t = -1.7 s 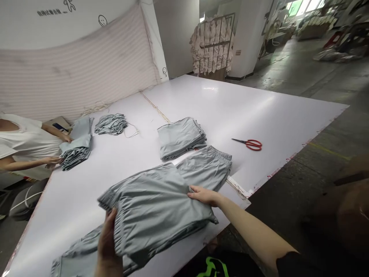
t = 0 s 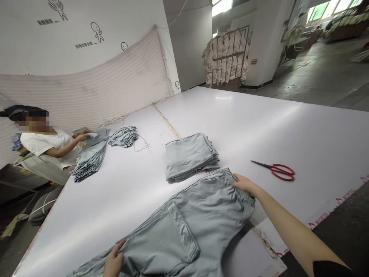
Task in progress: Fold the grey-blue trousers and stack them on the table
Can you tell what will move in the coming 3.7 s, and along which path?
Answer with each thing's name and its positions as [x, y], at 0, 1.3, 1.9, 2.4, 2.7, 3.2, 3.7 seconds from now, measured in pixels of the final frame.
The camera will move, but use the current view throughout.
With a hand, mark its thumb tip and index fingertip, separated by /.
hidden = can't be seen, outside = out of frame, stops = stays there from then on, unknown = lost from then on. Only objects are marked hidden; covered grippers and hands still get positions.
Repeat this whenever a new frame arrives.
grey-blue trousers: [182, 227] [187, 239] [183, 242] [169, 258] [153, 265] [162, 250] [172, 250]
left hand: [120, 253]/[123, 241] outside/[108, 276] outside outside outside outside outside

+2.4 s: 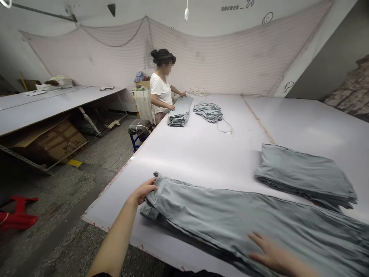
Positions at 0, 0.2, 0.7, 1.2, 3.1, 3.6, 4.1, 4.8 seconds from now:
grey-blue trousers: [248, 227] [249, 221] [249, 214] [250, 218] [345, 210] stops
grey-blue trousers: [304, 172] [304, 172] [304, 172] [304, 172] [304, 172] [297, 165] [292, 162] [295, 163]
left hand: [159, 190]/[164, 180] [190, 205]/[195, 190] [158, 213]/[159, 204] [134, 195]/[134, 196] unknown
right hand: [250, 252]/[242, 233] [204, 194]/[200, 191] [197, 194]/[195, 194] [182, 202]/[180, 193] [301, 228]/[293, 220] [325, 183]/[325, 179] [316, 172]/[313, 171] [322, 179]/[323, 182]

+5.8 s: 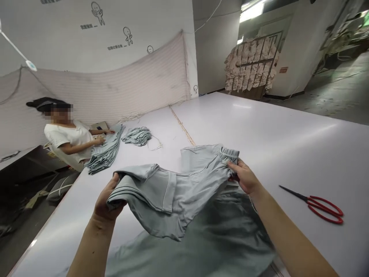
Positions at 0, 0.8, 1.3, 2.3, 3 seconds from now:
grey-blue trousers: [176, 194] outside [188, 264] [209, 263] outside
left hand: [118, 177]/[130, 173] outside/[133, 273] unknown
right hand: [226, 162]/[225, 159] [265, 223]/[262, 213] [266, 216]/[271, 206] outside/[202, 264] outside/[139, 267]

